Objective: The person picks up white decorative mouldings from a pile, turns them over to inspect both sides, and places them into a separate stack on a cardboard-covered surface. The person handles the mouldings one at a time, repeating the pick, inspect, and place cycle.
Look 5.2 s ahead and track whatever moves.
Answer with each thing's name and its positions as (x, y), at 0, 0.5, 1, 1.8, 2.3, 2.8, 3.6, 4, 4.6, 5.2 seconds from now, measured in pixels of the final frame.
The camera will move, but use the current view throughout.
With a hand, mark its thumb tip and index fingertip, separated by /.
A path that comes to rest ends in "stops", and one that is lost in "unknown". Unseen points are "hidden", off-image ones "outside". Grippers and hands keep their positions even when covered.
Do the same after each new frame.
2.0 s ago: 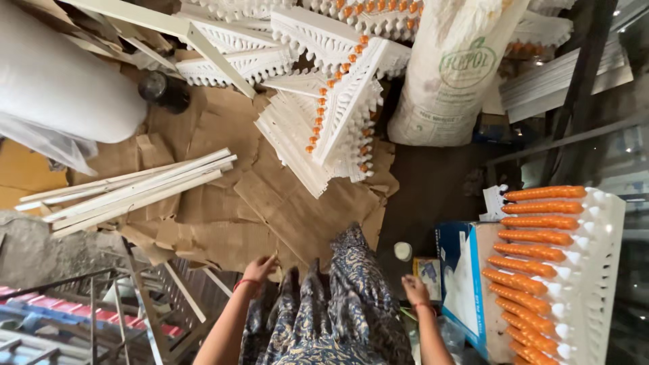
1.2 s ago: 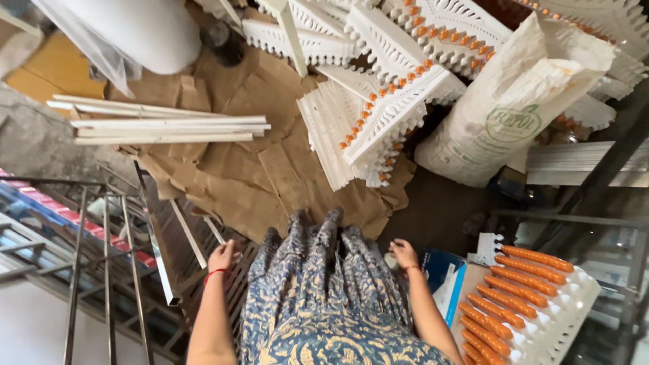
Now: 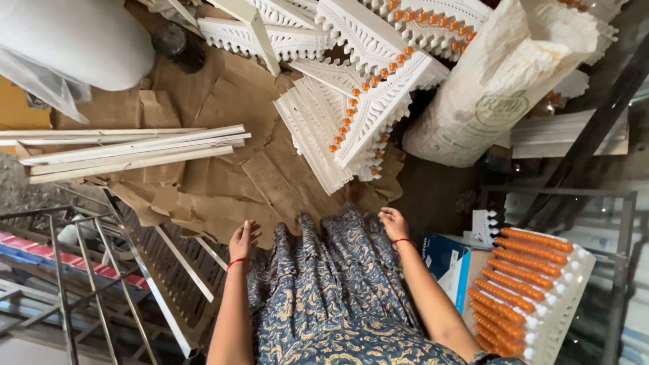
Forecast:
white moulding with orange tips: (379, 105) (379, 105) (379, 105) (381, 106) (342, 140) (304, 156) (302, 162) (314, 167) (310, 167) (266, 191)
bunch of plain white mouldings: (333, 77) (333, 77) (333, 77) (333, 77) (333, 77) (333, 77) (333, 77) (342, 84) (346, 63) (357, 98)
left hand: (248, 213)/(258, 212) (302, 166)/(309, 174) (345, 116)/(353, 119) (325, 126)/(332, 131) (331, 132)/(313, 135) (294, 156)/(291, 164) (291, 165)/(299, 171) (301, 161)/(296, 162) (299, 161)/(307, 160) (262, 186)/(248, 195)
right hand: (375, 205)/(376, 199) (372, 162)/(369, 161) (381, 103)/(379, 104) (373, 110)/(380, 106) (356, 138)/(350, 133) (335, 135)/(328, 141) (379, 115)/(376, 99) (370, 122)/(372, 112) (367, 90)/(369, 86) (411, 131)/(412, 134)

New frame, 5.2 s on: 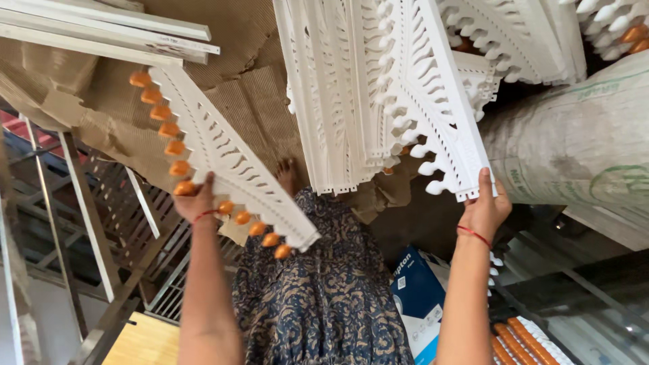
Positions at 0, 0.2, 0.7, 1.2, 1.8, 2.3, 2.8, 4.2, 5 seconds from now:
white moulding with orange tips: (221, 164) (206, 155) (202, 130) stops
bunch of plain white mouldings: (428, 81) (408, 82) (315, 135) (296, 136) (293, 134) (284, 138) (297, 175) (570, 199) hidden
left hand: (213, 164)/(187, 171) (196, 169)/(136, 172) (266, 144)/(272, 144) (262, 147)/(267, 150) (258, 160)/(272, 162) (255, 160)/(268, 163) (277, 171)/(286, 180) (396, 156)/(405, 145) unknown
right hand: (486, 172)/(482, 172) (476, 172)/(474, 162) (374, 249)/(378, 223) (359, 187)/(367, 179) (349, 122)/(368, 94) (396, 116)/(407, 98) (422, 152)/(425, 142) (524, 192)/(518, 163) (592, 358)/(553, 276)

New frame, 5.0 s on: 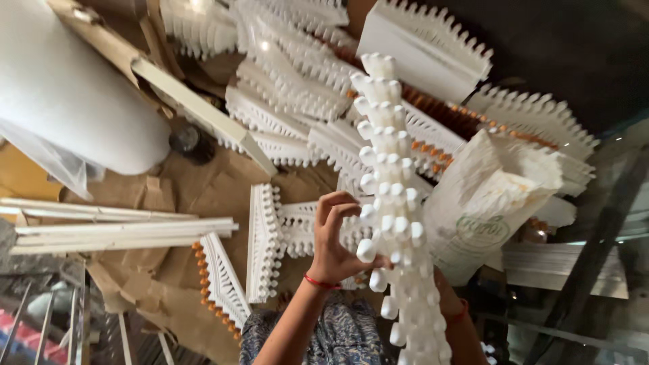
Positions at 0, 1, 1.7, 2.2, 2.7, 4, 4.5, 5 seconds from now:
bunch of plain white mouldings: (401, 223) (419, 224) (415, 211) (447, 202) (449, 200) (413, 239) (411, 240) (391, 234)
left hand: (393, 260)/(359, 206) outside/(403, 298) outside/(417, 309) outside/(415, 290) outside/(396, 284) (386, 358)/(361, 290) (385, 343)/(339, 266) (357, 267)/(328, 233)
right hand: (414, 285)/(399, 264) (453, 260)/(429, 206) (466, 229)/(433, 180) (499, 221)/(462, 163) (478, 231)/(464, 177) (441, 250)/(448, 181) (434, 239)/(444, 186) (410, 223)/(427, 183)

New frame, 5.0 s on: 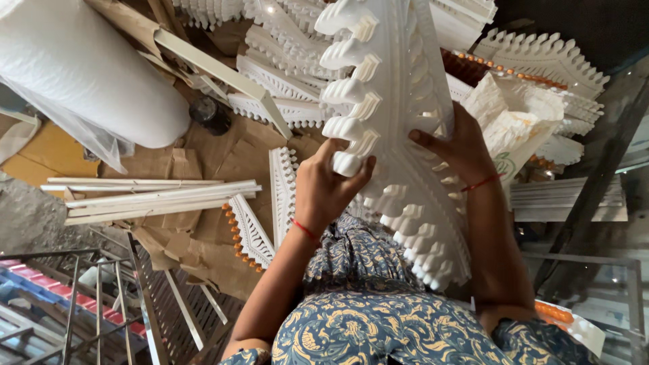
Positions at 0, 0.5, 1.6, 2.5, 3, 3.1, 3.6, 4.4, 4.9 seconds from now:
bunch of plain white mouldings: (398, 142) (387, 161) (389, 215) (376, 241) (379, 262) (375, 252) (315, 215) (227, 286) (269, 296)
left hand: (372, 161)/(349, 142) (355, 186)/(352, 174) (365, 224)/(366, 236) (352, 245)/(353, 252) (361, 260)/(357, 268) (357, 254)/(353, 262) (294, 235)/(297, 238) (241, 316)/(249, 307) (280, 315)/(286, 309)
right hand: (413, 135)/(426, 105) (415, 154)/(412, 131) (394, 183)/(397, 201) (398, 243)/(398, 266) (417, 288)/(411, 314) (422, 288)/(418, 314) (401, 212)/(410, 214) (336, 201)/(337, 204) (296, 246)/(299, 227)

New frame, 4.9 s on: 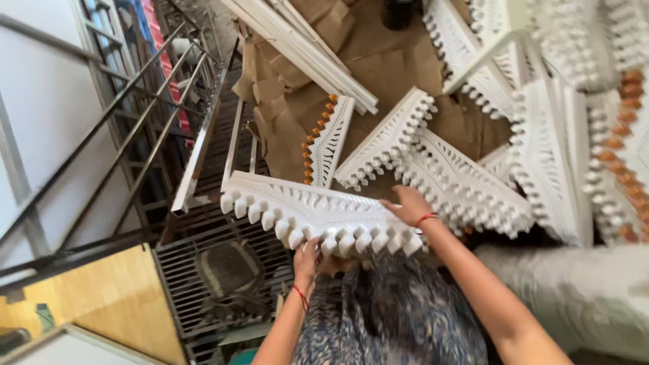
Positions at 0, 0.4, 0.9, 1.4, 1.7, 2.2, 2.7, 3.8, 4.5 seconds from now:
white moulding with orange tips: (327, 142) (327, 142) (327, 142) (327, 142) (327, 142) (322, 168) (319, 149) hidden (329, 121)
bunch of plain white mouldings: (319, 213) (328, 188) (309, 149) (346, 164) (346, 182) (350, 154) (371, 137) (346, 156) (313, 193)
left hand: (315, 238)/(322, 236) (321, 208)/(322, 204) (303, 166)/(305, 162) (333, 184)/(330, 173) (316, 198)/(336, 191) (314, 203)/(325, 197) (312, 186)/(312, 181) (345, 174)/(340, 167) (313, 201)/(307, 199)
right hand: (382, 200)/(396, 186) (350, 166)/(366, 165) (343, 129)/(350, 128) (356, 161)/(361, 152) (358, 178)/(362, 167) (361, 149)/(368, 141) (385, 135)/(390, 129) (362, 154)/(362, 152) (335, 187)/(336, 182)

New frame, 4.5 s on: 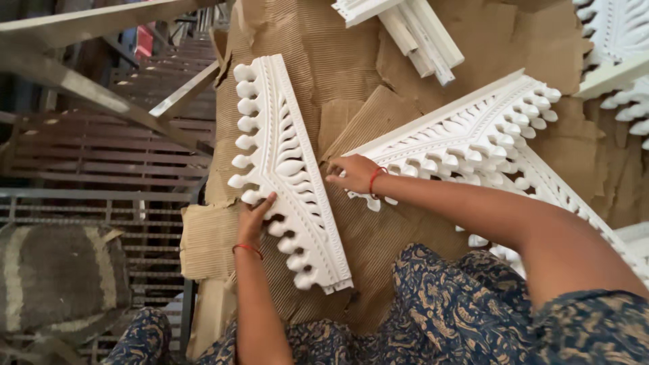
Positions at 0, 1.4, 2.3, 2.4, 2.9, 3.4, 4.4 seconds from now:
stack of plain white mouldings: (456, 137) (467, 137) (442, 168) (446, 170) (444, 176) (444, 171) (451, 112)
left hand: (277, 189)/(266, 183) (422, 201)/(410, 182) (423, 136)/(397, 100) (426, 136)/(404, 104) (420, 136)/(418, 108) (425, 129)/(416, 113) (379, 67)/(387, 51)
right hand: (327, 180)/(331, 173) (496, 133)/(468, 134) (438, 174)/(442, 169) (442, 181)/(443, 176) (445, 173)/(464, 195) (441, 202)/(442, 219) (468, 109)/(450, 116)

